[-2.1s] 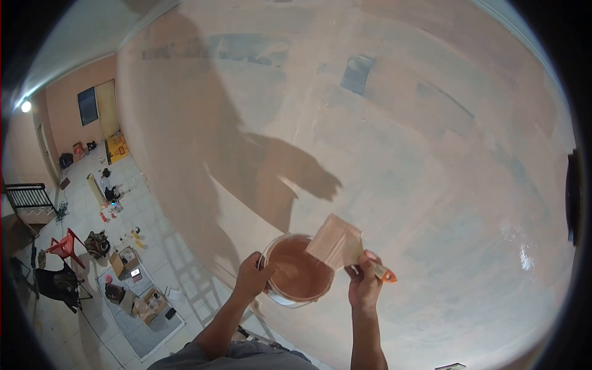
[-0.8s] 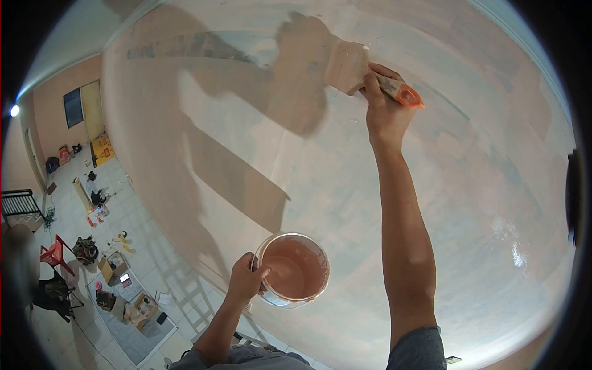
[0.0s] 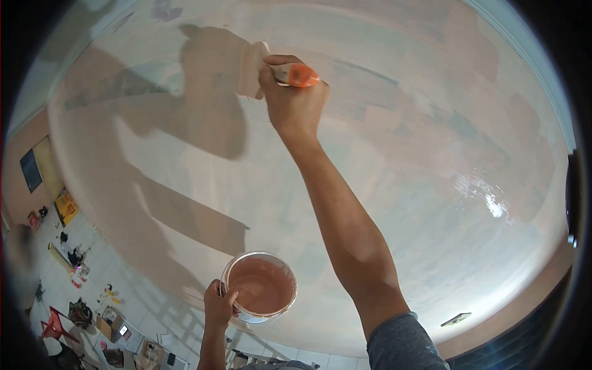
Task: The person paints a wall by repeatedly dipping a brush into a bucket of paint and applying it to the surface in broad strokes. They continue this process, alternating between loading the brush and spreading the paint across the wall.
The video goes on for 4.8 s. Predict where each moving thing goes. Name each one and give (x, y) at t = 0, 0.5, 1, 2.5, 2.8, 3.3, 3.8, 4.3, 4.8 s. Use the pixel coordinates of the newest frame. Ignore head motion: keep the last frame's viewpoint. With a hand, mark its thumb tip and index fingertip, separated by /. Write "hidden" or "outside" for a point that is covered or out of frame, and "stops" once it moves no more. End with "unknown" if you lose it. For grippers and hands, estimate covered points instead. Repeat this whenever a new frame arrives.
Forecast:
paintbrush with orange-tipped handle: (272, 72) (435, 110) (428, 113) (323, 58) (483, 169) (341, 111) (262, 82) (390, 121) (265, 68)
right hand: (272, 69)/(276, 65) (439, 109)/(442, 102) (436, 116)/(439, 109) (338, 80)/(339, 67) (477, 159)/(482, 154) (335, 121)/(335, 109) (259, 86)/(261, 76) (395, 123)/(398, 113) (261, 67)/(262, 62)

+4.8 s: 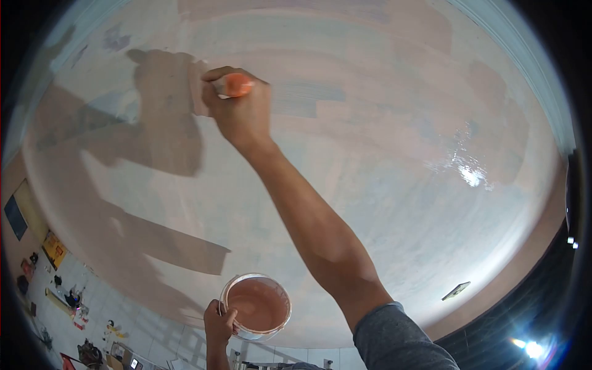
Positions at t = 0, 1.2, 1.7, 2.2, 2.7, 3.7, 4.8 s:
paintbrush with orange-tipped handle: (216, 86) (219, 78) (469, 148) (234, 74) (377, 74) (459, 101) (388, 119)
left hand: (234, 309)/(227, 313) (235, 310)/(227, 314) (235, 309)/(228, 313) (236, 311)/(228, 315) (234, 311)/(226, 314) (227, 305)/(222, 305) (231, 301)/(224, 302)
right hand: (212, 86)/(213, 80) (217, 78)/(218, 70) (476, 144)/(477, 138) (234, 75)/(237, 65) (379, 72)/(379, 66) (450, 111)/(453, 104) (377, 133)/(379, 115)

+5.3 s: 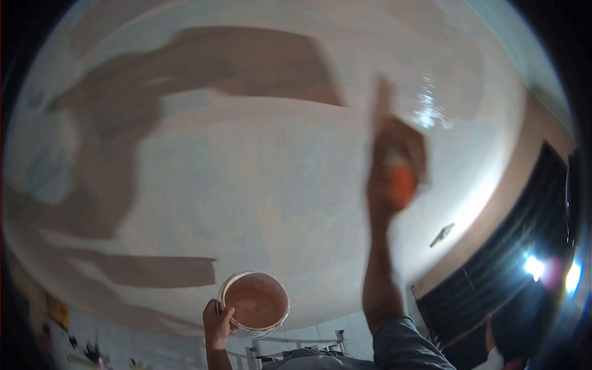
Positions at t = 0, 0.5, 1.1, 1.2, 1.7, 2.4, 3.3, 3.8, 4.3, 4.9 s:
paintbrush with orange-tipped handle: (390, 143) (273, 133) (163, 142) (214, 130) (347, 129) (160, 130) (410, 272) (380, 285) stops
small white paint bucket: (254, 303) (252, 302) (250, 302) (250, 302) (250, 301) (248, 303) (255, 291) (284, 296) (282, 296) (293, 292)
left hand: (231, 308)/(224, 312) (233, 309)/(227, 313) (232, 309)/(227, 313) (231, 309)/(226, 313) (231, 308)/(227, 312) (233, 311)/(227, 316) (229, 303)/(224, 305) (259, 301)/(254, 301) (258, 295)/(252, 295) (269, 291)/(264, 291)
right hand: (377, 139)/(380, 126) (266, 142)/(260, 127) (160, 143)/(157, 135) (213, 136)/(211, 124) (355, 133)/(358, 122) (160, 130)/(160, 122) (425, 273)/(424, 268) (390, 290)/(386, 287) stops

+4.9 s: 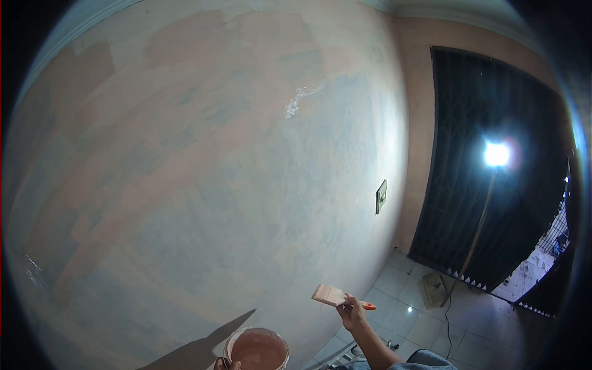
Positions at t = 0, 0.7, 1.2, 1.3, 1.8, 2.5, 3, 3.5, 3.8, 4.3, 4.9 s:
paintbrush with orange-tipped handle: (338, 299) (330, 294) (301, 301) (294, 302) (262, 307) (89, 306) hidden hidden outside outside outside
small white paint bucket: (257, 351) (254, 351) (249, 365) (249, 368) outside outside outside outside outside outside outside

